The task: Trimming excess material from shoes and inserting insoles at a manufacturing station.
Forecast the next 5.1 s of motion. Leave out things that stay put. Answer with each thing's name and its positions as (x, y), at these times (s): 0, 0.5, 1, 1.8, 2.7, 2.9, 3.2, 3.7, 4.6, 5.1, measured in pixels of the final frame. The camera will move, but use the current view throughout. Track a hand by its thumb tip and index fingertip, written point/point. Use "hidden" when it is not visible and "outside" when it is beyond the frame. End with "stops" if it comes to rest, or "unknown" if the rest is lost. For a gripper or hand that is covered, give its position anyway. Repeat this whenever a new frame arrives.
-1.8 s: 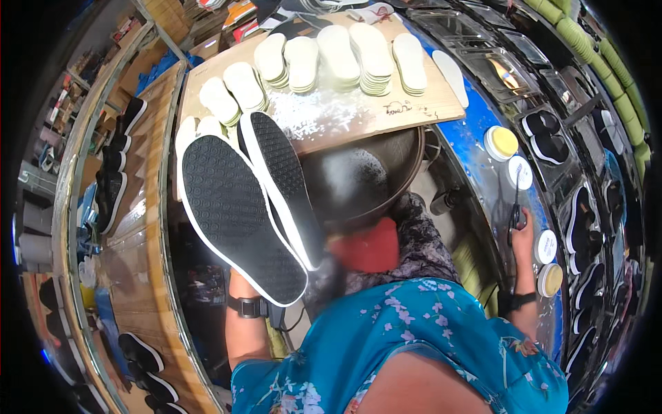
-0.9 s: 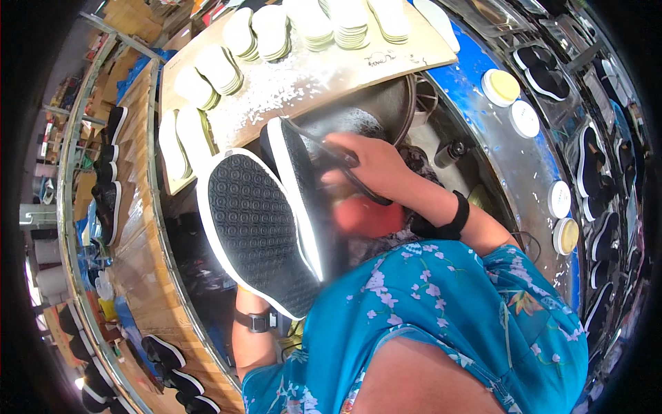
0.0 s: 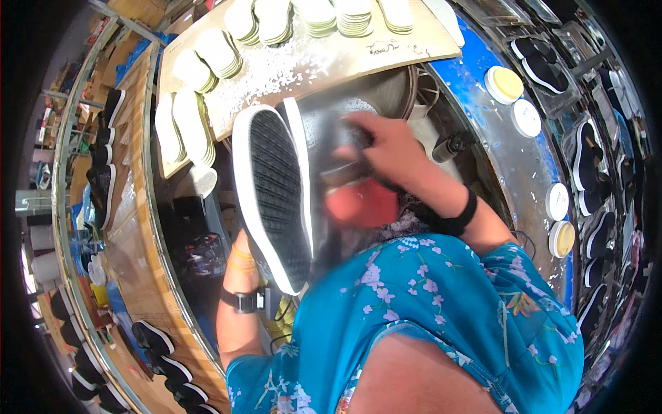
pair of black slip-on shoes with white-edged flat soles: (281, 195) (258, 173) (303, 136) (321, 147) (321, 147) (321, 147) (321, 147) (321, 147) (309, 138) (309, 138)
black-handled scissors: (350, 160) (522, 170) (534, 183) stops
white and green insole: (445, 19) (445, 19) (445, 19) (440, 12) (494, 7) (510, 12) (443, 97) (320, 234) (328, 161) (331, 184)
white and green insole: (396, 12) (396, 12) (396, 3) outside outside outside (215, 69) (282, 233) (284, 156) (284, 152)
left hand: (258, 218)/(270, 208) (255, 202)/(266, 193) (290, 154)/(279, 151) (409, 36)/(401, 17) (400, 22)/(398, 18) outside (109, 114)/(128, 97) (285, 278)/(286, 251) (287, 186)/(286, 179) (293, 181)/(290, 179)
right hand: (349, 155)/(354, 125) (525, 171)/(531, 159) (378, 158)/(371, 126) (444, 47)/(442, 42) (533, 48)/(525, 42) (566, 76)/(566, 64) (552, 112)/(540, 95) (360, 262)/(333, 252) (349, 189)/(344, 185) (351, 204)/(343, 188)

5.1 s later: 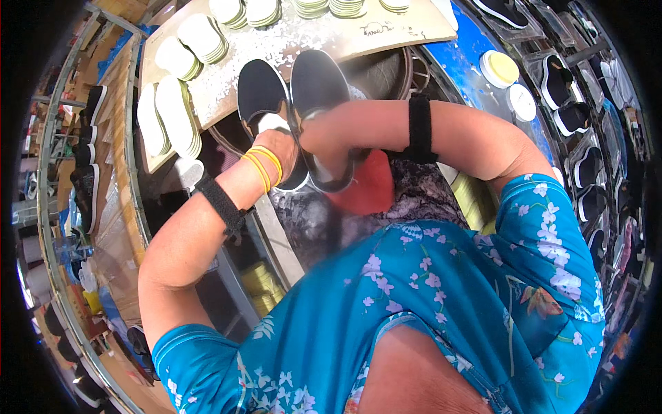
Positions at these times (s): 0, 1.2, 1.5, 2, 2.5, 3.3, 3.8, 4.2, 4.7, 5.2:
pair of black slip-on shoes with white-edged flat soles: (297, 116) (145, 238) (116, 253) (96, 216) hidden hidden hidden hidden hidden hidden
black-handled scissors: (524, 151) (524, 151) (524, 151) (524, 151) (524, 151) (524, 151) (524, 151) (524, 151) (517, 142) (509, 139)
white and green insole: (323, 155) (150, 241) hidden hidden hidden hidden hidden hidden hidden hidden
pair of black slip-on shoes with treaded soles: (503, 10) (503, 10) (503, 10) (503, 10) (503, 10) outside outside (272, 112) (277, 112) (259, 124)
left hand: (282, 159)/(279, 159) (134, 251)/(132, 243) (106, 254)/(108, 259) (88, 218)/(89, 219) (99, 167)/(95, 160) (297, 178)/(299, 167) (302, 130)/(296, 116) (260, 140)/(235, 136) (290, 112)/(269, 124) (248, 141)/(241, 133)
right hand: (344, 176)/(334, 162) (341, 138)/(325, 125) (342, 161)/(331, 147) (370, 173)/(372, 163) (334, 169)/(337, 160) outside outside (287, 171)/(286, 160) (512, 148)/(513, 149) (512, 161)/(523, 143)

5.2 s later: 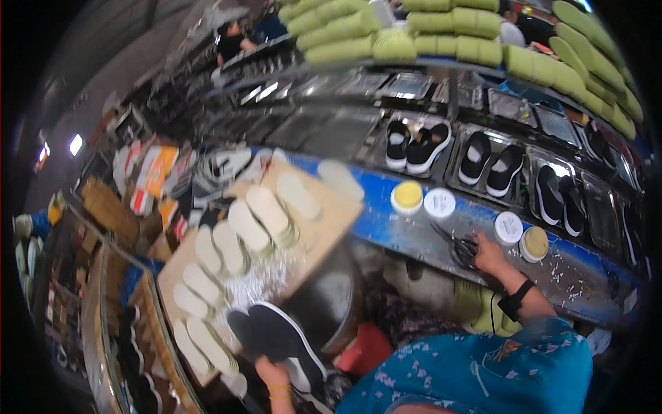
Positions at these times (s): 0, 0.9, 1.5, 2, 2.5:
black-handled scissors: (458, 246) (338, 329) (344, 335) (318, 361) (322, 364)
pair of black slip-on shoes with treaded soles: (275, 347) (281, 379) (257, 372) (250, 372) (262, 371)
left hand: (273, 358)/(266, 353) (272, 395)/(268, 399) (252, 383)/(263, 378) (257, 374)/(264, 363) (251, 375)/(254, 369)
right hand: (474, 255)/(473, 234) (347, 341)/(336, 326) (354, 345)/(341, 331) (336, 368)/(318, 351) (334, 372)/(317, 360)

